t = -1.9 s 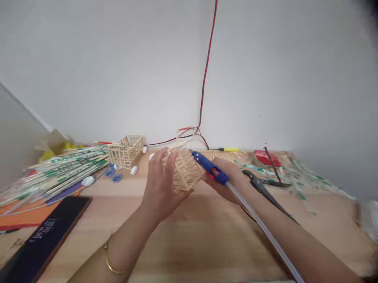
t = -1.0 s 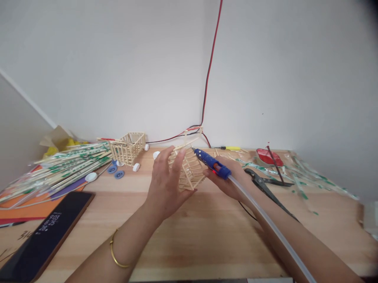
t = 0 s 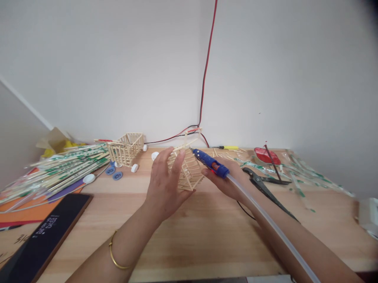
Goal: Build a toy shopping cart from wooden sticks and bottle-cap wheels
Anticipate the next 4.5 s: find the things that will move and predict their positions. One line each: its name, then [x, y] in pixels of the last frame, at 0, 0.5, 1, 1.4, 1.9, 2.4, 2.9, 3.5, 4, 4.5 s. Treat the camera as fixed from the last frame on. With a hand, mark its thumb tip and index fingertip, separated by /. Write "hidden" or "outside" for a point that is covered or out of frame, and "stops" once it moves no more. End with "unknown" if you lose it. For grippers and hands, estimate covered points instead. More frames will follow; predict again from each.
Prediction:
wooden stick toy shopping cart: [188, 167] [187, 166] [181, 159] [185, 160] [194, 169] [189, 167] [192, 169] stops
blue hot glue gun: [211, 164] [211, 163] [220, 157] [214, 173] [231, 169] stops
left hand: [192, 184]/[185, 153] [192, 184]/[186, 153] [187, 178]/[170, 142] [190, 183]/[170, 141] [197, 188]/[187, 156] [195, 185]/[186, 155] [196, 186]/[190, 156] [194, 186]/[189, 157] [194, 186]/[190, 157] [196, 187]/[193, 159]
right hand: [202, 169]/[211, 174] [202, 171]/[211, 175] [214, 169]/[222, 165] [222, 178]/[218, 169] [192, 156]/[200, 144] [189, 151]/[195, 152] [194, 151]/[197, 154] [193, 153]/[196, 151] stops

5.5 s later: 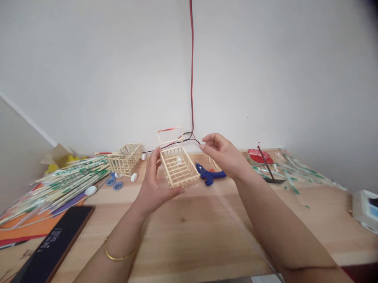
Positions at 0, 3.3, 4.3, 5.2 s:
wooden stick toy shopping cart: [178, 166] [176, 162] [170, 159] [170, 157]
left hand: [183, 187]/[158, 147] [155, 161]/[154, 156] [157, 161]/[167, 157] [154, 161]/[173, 158]
right hand: [201, 145]/[202, 142] [189, 163]/[190, 164] [200, 153]/[198, 150] [183, 160]/[184, 162]

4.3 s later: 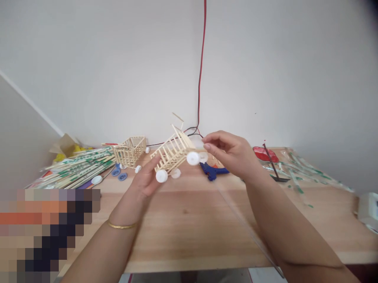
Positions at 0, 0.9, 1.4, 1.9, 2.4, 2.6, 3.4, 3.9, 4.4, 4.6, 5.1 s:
left hand: [162, 153]/[171, 150] [159, 154]/[178, 152] [162, 155]/[179, 153] [164, 156]/[180, 155] [160, 156]/[180, 153] [159, 155]/[181, 154] [163, 157]/[180, 154] [170, 159]/[178, 153] [163, 156]/[175, 152] [156, 154]/[172, 152] [155, 155]/[174, 153]
right hand: [206, 146]/[204, 144] [189, 153]/[189, 155] [184, 159]/[190, 157] [185, 160]/[190, 160] [184, 159]/[188, 161] [185, 157]/[186, 161] [183, 159]/[190, 152] [185, 157]/[192, 157] [191, 152]/[194, 160] [197, 148]/[203, 163] [204, 143]/[203, 150]

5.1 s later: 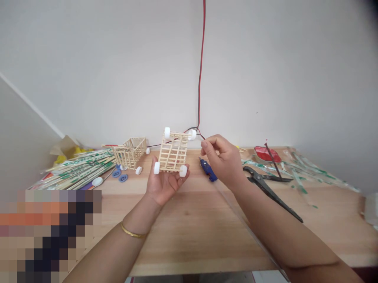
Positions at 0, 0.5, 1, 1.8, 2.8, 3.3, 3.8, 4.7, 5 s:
wooden stick toy shopping cart: [174, 152] [172, 151] [166, 148] [158, 147] [175, 156] [176, 157] [182, 157] [185, 159] [187, 159]
left hand: [155, 156]/[175, 154] [154, 156]/[173, 153] [149, 154]/[168, 151] [144, 154]/[158, 150] [161, 158]/[178, 156] [164, 158]/[178, 155] [170, 160]/[182, 157] [184, 168]/[180, 156] [186, 170]/[180, 158]
right hand: [204, 143]/[204, 151] [212, 139]/[219, 162] [189, 159]/[195, 170] [166, 195]/[171, 202] [199, 162]/[199, 162] [191, 178]/[189, 178] [196, 167]/[194, 164] [197, 163]/[197, 162] [199, 161]/[201, 168]

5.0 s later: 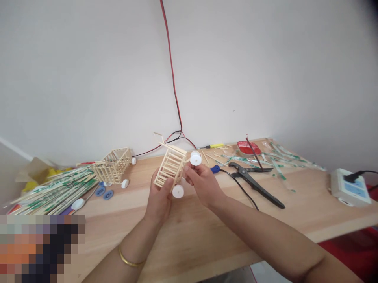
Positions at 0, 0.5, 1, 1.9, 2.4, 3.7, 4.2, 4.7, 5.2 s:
wooden stick toy shopping cart: [172, 167] [148, 158] [147, 158] [160, 164] [166, 165] [169, 165] [169, 165] [167, 167] [164, 169]
left hand: [172, 178]/[165, 166] [135, 163]/[148, 158] [129, 165]/[145, 157] [143, 166]/[162, 163] [151, 168]/[166, 164] [157, 169]/[171, 166] [158, 170]/[170, 165] unknown
right hand: [184, 167]/[187, 173] [193, 158]/[193, 162] [210, 142]/[212, 146] [181, 175]/[182, 171] [178, 180]/[178, 177] [176, 187]/[174, 185] [178, 186]/[173, 185] [175, 193]/[178, 194] [179, 199]/[181, 200]

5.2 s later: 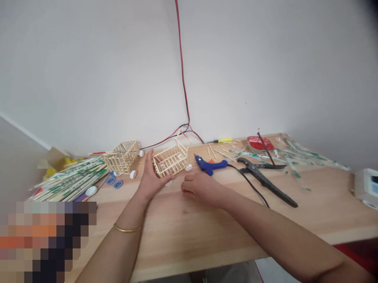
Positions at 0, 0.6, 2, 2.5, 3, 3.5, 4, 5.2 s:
left hand: [174, 176]/[153, 148] [157, 164]/[141, 147] [171, 176]/[158, 151] [168, 176]/[162, 151] [168, 176]/[162, 150] [169, 177]/[164, 151] [170, 178]/[165, 152] [175, 171]/[172, 154]
right hand: [184, 191]/[186, 192] [189, 192]/[190, 195] [213, 148]/[218, 151] [199, 175]/[194, 149] [197, 173]/[191, 152] [199, 178]/[191, 149] [197, 176]/[191, 150] [189, 161]/[191, 164]

